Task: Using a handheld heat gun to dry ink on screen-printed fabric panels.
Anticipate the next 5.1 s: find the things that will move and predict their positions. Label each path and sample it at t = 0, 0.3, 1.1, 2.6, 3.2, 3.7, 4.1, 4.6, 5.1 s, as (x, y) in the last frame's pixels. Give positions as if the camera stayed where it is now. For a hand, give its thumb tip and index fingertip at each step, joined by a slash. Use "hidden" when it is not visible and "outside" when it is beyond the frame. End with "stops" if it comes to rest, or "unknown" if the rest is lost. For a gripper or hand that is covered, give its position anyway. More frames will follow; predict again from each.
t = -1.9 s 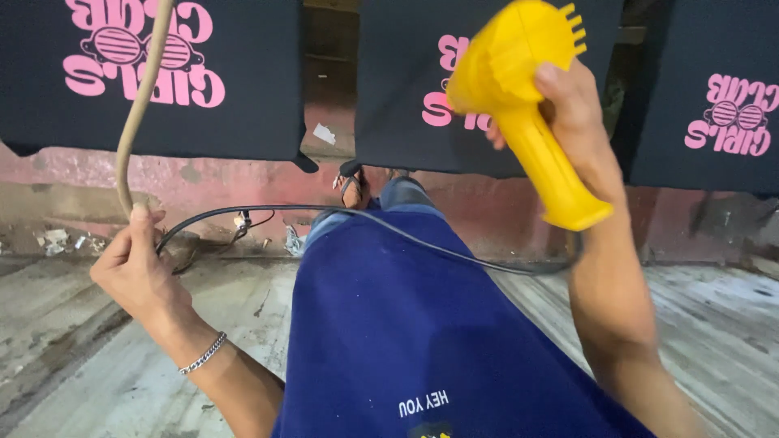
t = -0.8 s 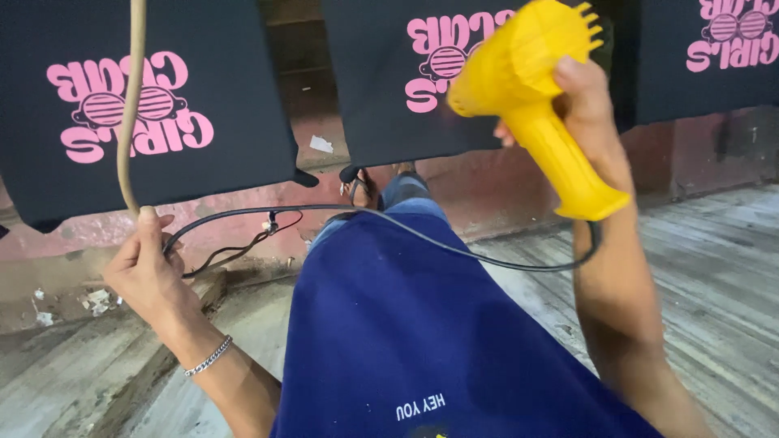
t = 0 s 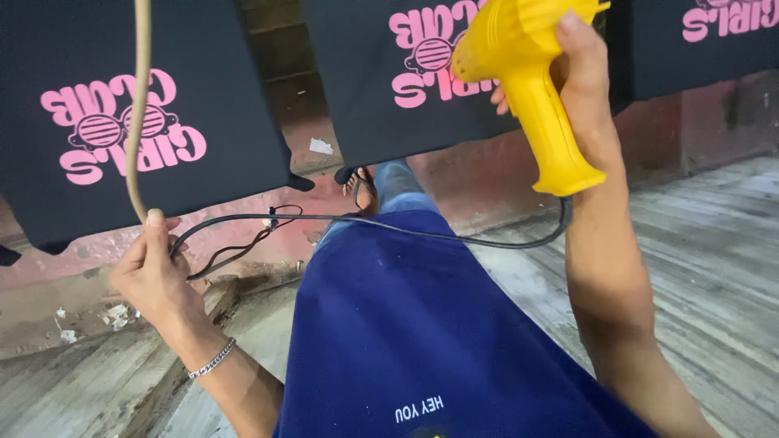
yellow heat gun: (526, 71) (547, 56) (600, 56) (597, 48) (166, 107) outside outside outside outside
beige and black power cable: (140, 212) (149, 206) (156, 188) (166, 164) outside outside outside outside outside
left hand: (152, 214)/(177, 221) (162, 210)/(189, 218) (172, 188)/(194, 199) (179, 165)/(202, 176) outside outside outside outside outside
right hand: (560, 29)/(509, 18) (586, 16)/(532, 1) (644, 12)/(576, 16) (638, 17)/(564, 31) (125, 58)/(132, 30) outside outside outside outside

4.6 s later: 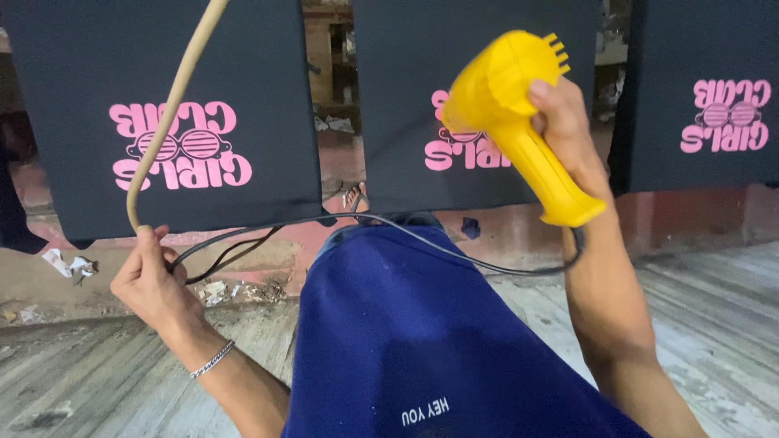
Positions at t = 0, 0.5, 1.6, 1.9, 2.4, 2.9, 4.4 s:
yellow heat gun: (511, 107) (510, 84) (559, 104) (577, 103) (593, 86) (622, 103) (538, 125)
beige and black power cable: (134, 221) (150, 208) (176, 199) (181, 196) (204, 194) (218, 190) (227, 216)
left hand: (145, 228)/(168, 226) (159, 213)/(187, 234) (185, 203)/(203, 206) (189, 201)/(214, 216) (213, 198)/(223, 200) (228, 195)/(242, 201) (235, 219)/(248, 222)
right hand: (524, 91)/(500, 91) (531, 59)/(502, 43) (584, 89)/(543, 77) (611, 78)/(563, 69) (627, 60)/(586, 42) (662, 82)/(603, 67) (558, 113)/(510, 106)

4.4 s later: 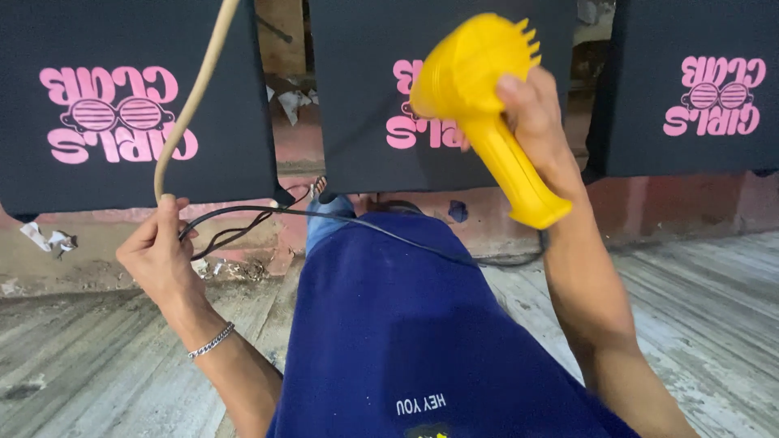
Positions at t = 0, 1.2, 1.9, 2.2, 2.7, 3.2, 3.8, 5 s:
yellow heat gun: (481, 97) (533, 123) (552, 134) (539, 153) (448, 134) (465, 141) (473, 146) (526, 133)
beige and black power cable: (159, 192) (164, 195) (180, 186) (205, 196) (402, 352) (422, 413) (416, 412) (138, 254)
left hand: (169, 196)/(187, 199) (176, 198)/(189, 200) (191, 192)/(210, 201) (211, 206)/(230, 205) (378, 358)/(440, 314) outside/(447, 353) (396, 421)/(373, 315) (146, 265)/(173, 266)
right hand: (496, 83)/(456, 76) (551, 107)/(519, 100) (584, 116)/(535, 97) (553, 141)/(524, 130) (456, 122)/(428, 114) (473, 128)/(445, 122) (456, 133)/(432, 123) (543, 122)/(512, 94)

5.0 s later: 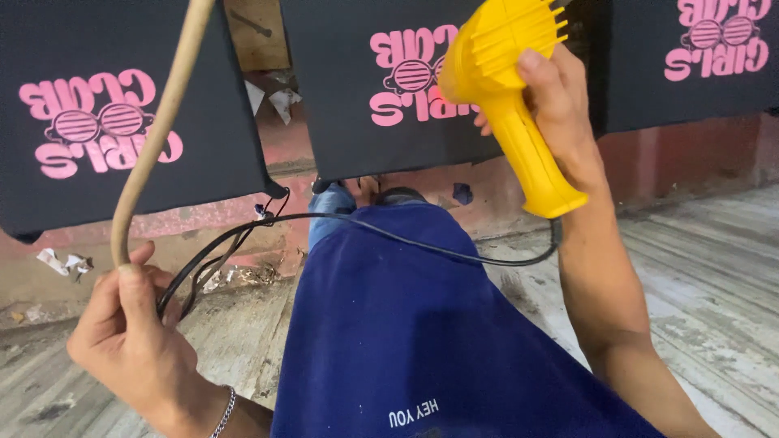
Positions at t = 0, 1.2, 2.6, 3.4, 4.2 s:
yellow heat gun: (505, 83) (568, 95) (494, 73) outside outside
beige and black power cable: (121, 255) (120, 230) outside outside outside
left hand: (130, 265)/(160, 265) (132, 239)/(156, 227) outside outside outside
right hand: (519, 63)/(487, 44) (608, 65)/(550, 57) (498, 94)/(464, 67) outside outside

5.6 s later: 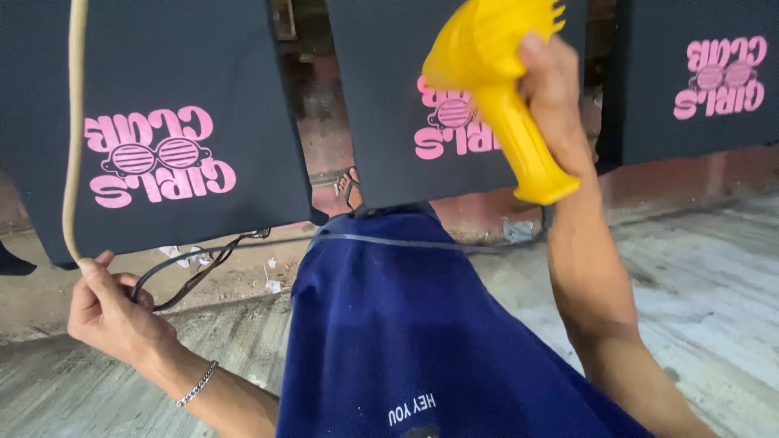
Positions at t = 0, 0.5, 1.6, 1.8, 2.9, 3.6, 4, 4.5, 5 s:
yellow heat gun: (493, 75) (545, 94) (572, 65) (601, 76) (623, 61) (617, 88) (603, 110) (588, 98) (565, 120)
beige and black power cable: (75, 255) (71, 244) (140, 260) (158, 270) (235, 268) (236, 270) (234, 274) (233, 284) (235, 293)
left hand: (84, 262)/(118, 255) (79, 251)/(118, 244) (150, 268)/(178, 260) (166, 277)/(192, 267) (241, 275)/(261, 264) (243, 277)/(263, 266) (243, 280)/(261, 269) (240, 291)/(258, 276) (242, 299)/(258, 285)
right hand: (525, 47)/(488, 26) (580, 66)/(531, 59) (620, 29)/(558, 17) (632, 43)/(571, 40) (669, 27)/(596, 16) (659, 62)/(586, 57) (636, 87)/(573, 84) (617, 80)/(562, 71) (592, 104)/(539, 100)

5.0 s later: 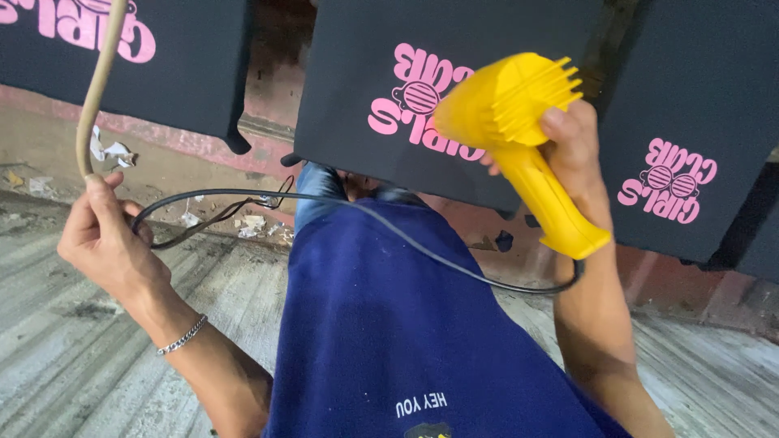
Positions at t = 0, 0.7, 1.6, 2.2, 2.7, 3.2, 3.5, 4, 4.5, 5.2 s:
yellow heat gun: (511, 128) (466, 123) (542, 108) (514, 142) (459, 126) (430, 119) (429, 124) (418, 145) (433, 163) (463, 155)
beige and black power cable: (86, 170) (89, 187) (99, 176) (83, 177) (36, 176) outside outside outside outside outside
left hand: (92, 180)/(126, 176) (93, 195)/(126, 188) (106, 188)/(134, 182) (89, 188)/(122, 181) (39, 186)/(78, 180) (2, 151)/(45, 149) outside/(35, 141) outside/(29, 122) outside/(24, 118) outside/(37, 102)
right hand: (539, 115)/(497, 100) (487, 103)/(444, 90) (575, 90)/(538, 71) (533, 128)/(497, 105) (480, 105)/(447, 88) (449, 106)/(426, 80) (459, 109)/(432, 75) (436, 138)/(420, 118) (455, 152)/(435, 120) (495, 139)/(471, 119)

